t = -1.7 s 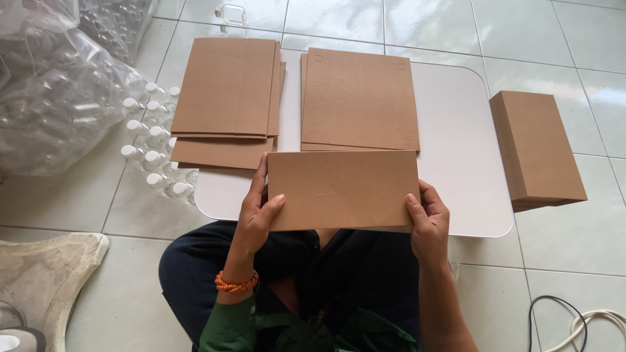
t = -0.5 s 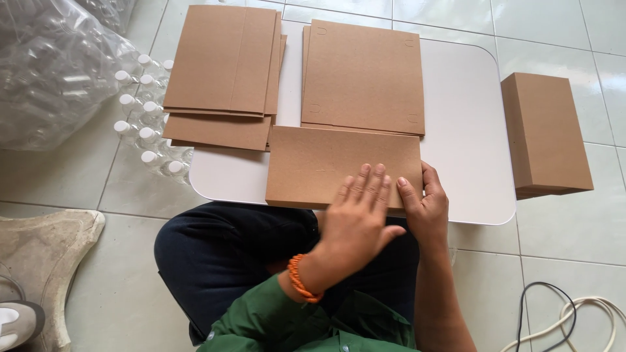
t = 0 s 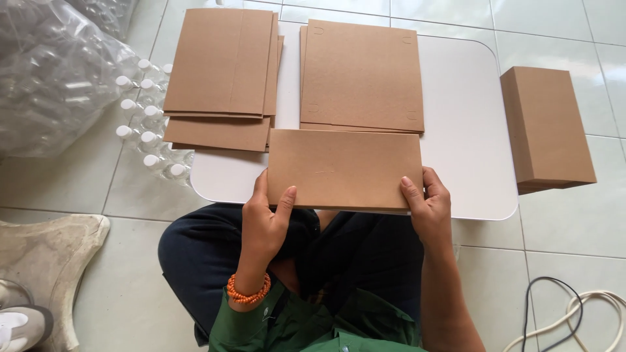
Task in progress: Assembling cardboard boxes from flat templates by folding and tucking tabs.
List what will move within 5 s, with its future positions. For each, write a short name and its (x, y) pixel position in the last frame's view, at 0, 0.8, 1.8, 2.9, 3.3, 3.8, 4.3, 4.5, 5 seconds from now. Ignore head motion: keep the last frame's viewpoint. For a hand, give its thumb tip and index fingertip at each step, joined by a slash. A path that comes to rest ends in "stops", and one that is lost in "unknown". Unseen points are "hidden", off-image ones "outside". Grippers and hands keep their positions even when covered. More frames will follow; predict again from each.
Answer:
folded brown cardboard box: (344, 170) (349, 192) (592, 118) (593, 116) (593, 115) (603, 110) stops
flat cardboard template with flaps: (362, 75) (362, 75) (362, 75) (362, 75) (362, 75) (362, 75) (362, 75) (365, 85) (370, 113)
left hand: (295, 189)/(274, 164) (289, 189)/(282, 194) (305, 181)/(292, 154) (304, 183)/(288, 155) (304, 183)/(288, 156) (316, 178)/(312, 156) (341, 146)/(323, 116) (343, 151)/(326, 117) (327, 169)/(312, 140)
right hand: (406, 177)/(404, 172) (443, 213)/(441, 201) (607, 165)/(621, 171) (619, 162)/(615, 169) (617, 164)/(618, 170) outside (410, 135)/(429, 126) (406, 137)/(421, 129) (422, 155)/(434, 140)

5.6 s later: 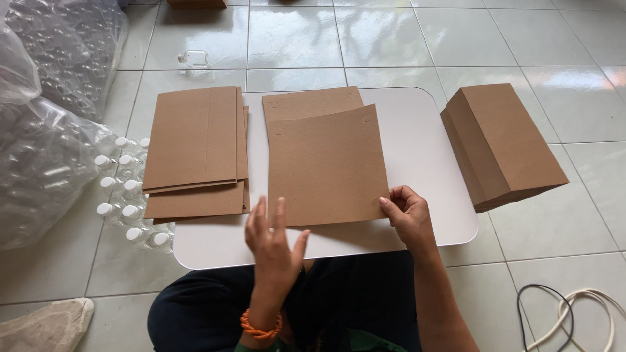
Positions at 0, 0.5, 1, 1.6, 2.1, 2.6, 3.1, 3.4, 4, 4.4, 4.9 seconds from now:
flat cardboard template with flaps: (327, 167) (314, 175) (313, 178) (302, 151) (312, 186) (318, 208) (332, 186) (323, 187) (322, 186) (319, 183) (317, 183)
left hand: (308, 232)/(282, 199) (353, 229)/(347, 195) (345, 225)/(342, 195) (254, 232)/(259, 203) (225, 225)/(246, 203) (238, 195)/(253, 191) (289, 196)/(263, 168) (314, 210)/(285, 177) (302, 206)/(287, 167) (302, 208)/(294, 166) (291, 200)/(293, 183)
right hand: (382, 201)/(383, 202) (362, 215)/(362, 217) (363, 210)/(347, 207) (360, 207)/(344, 203) (387, 200)/(383, 183) (387, 207)/(391, 194) (391, 201)/(394, 196) (379, 206)/(389, 196) (352, 210)/(380, 191) (363, 202)/(379, 189) (357, 196)/(378, 180)

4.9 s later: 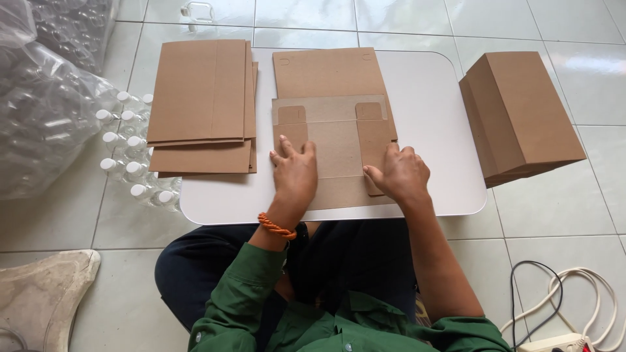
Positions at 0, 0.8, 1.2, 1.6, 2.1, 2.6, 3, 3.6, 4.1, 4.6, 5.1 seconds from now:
flat cardboard template with flaps: (333, 151) (333, 156) (333, 146) (337, 148) (331, 119) (336, 134) (319, 146) (326, 148) (325, 146) (323, 148) (320, 153)
left hand: (302, 168)/(305, 152) (278, 158)/(280, 128) (291, 166)/(282, 125) (312, 186)/(317, 179) (340, 175)/(333, 175) (350, 183)/(348, 181) (350, 192)/(347, 192) (305, 202)/(282, 169) (311, 206)/(295, 169) (283, 204)/(271, 162) (280, 197)/(276, 164)
right hand: (369, 169)/(392, 154) (378, 175)/(395, 148) (294, 204)/(300, 184) (336, 192)/(334, 187) (342, 187)/(350, 169) (342, 191)/(341, 186) (349, 195)/(345, 196) (349, 196)/(344, 198) (349, 200)/(343, 199) (351, 197)/(347, 196) (349, 202)/(343, 201)

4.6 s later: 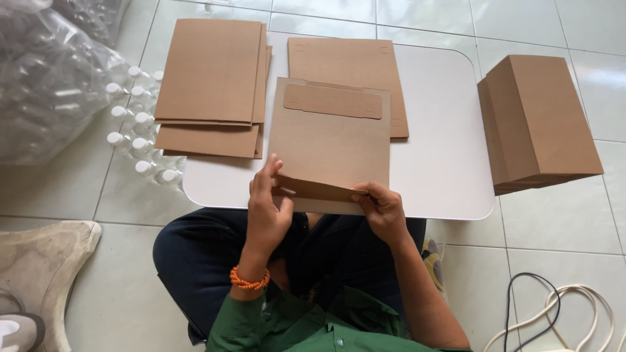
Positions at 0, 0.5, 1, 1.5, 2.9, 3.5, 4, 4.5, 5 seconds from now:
flat cardboard template with flaps: (330, 144) (326, 149) (320, 153) (324, 149) (349, 190) (339, 191) (327, 153) (322, 153) (319, 151)
left hand: (286, 197)/(276, 154) (283, 190)/(281, 156) (310, 206)/(326, 190) (312, 183)/(311, 169) (309, 226)/(323, 211) (342, 237)/(350, 237) (289, 179)/(299, 171) (333, 227)/(323, 181) (337, 226)/(332, 180)
right hand: (355, 194)/(350, 193) (352, 199)/(346, 198) (350, 201)/(346, 200) (353, 187)/(356, 179) (379, 182)/(409, 158) (400, 185)/(418, 166) (356, 211)/(380, 189) (352, 222)/(369, 186) (356, 217)/(366, 182)

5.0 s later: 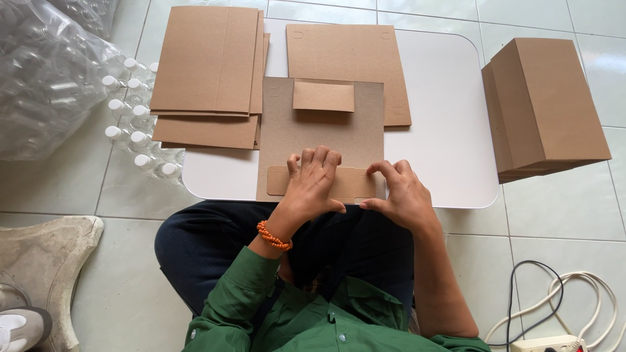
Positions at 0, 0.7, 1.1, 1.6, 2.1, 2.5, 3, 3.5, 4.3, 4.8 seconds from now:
flat cardboard template with flaps: (323, 139) (324, 141) (319, 145) (316, 145) (319, 142) (318, 139) (312, 139) (331, 136) (336, 165) (340, 150)
left hand: (341, 215)/(336, 168) (338, 209)/(346, 178) (349, 210)/(352, 184) (354, 191)/(357, 189) (357, 185)/(367, 167) (364, 183)/(361, 181) (362, 185)/(375, 177) (308, 186)/(295, 166) (302, 194)/(285, 171) (306, 202)/(289, 170)
right hand: (360, 207)/(371, 171) (374, 187)/(379, 182) (369, 186)/(365, 181) (354, 197)/(356, 179) (358, 191)/(353, 184) (355, 190)/(357, 186) (354, 189)/(348, 192) (346, 183)/(348, 175) (307, 184)/(296, 155) (327, 186)/(312, 169)

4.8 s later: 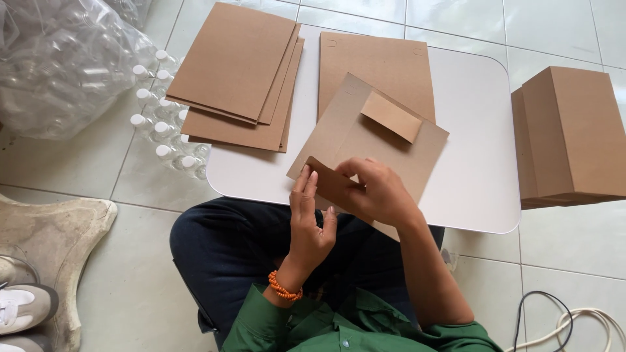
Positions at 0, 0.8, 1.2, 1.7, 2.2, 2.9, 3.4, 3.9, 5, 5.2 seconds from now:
flat cardboard template with flaps: (370, 156) (371, 160) (350, 144) (358, 142) (361, 140) (358, 145) (358, 144) (360, 145) stops
left hand: (330, 205)/(319, 172) (342, 193)/(339, 173) (342, 187)/(344, 176) (338, 169)/(336, 163) (340, 179)/(346, 165) (337, 179)/(339, 159) (337, 172)/(338, 155) (340, 199)/(335, 159) (337, 178)/(336, 152) (338, 171)/(337, 151)
right hand: (351, 191)/(338, 173) (346, 188)/(344, 176) (373, 196)/(381, 168) (380, 175)/(374, 169) (381, 196)/(395, 163) (385, 194)/(394, 166) (387, 184)/(394, 166) (390, 184)/(396, 165) (391, 187)/(399, 166) (393, 180)/(399, 167)

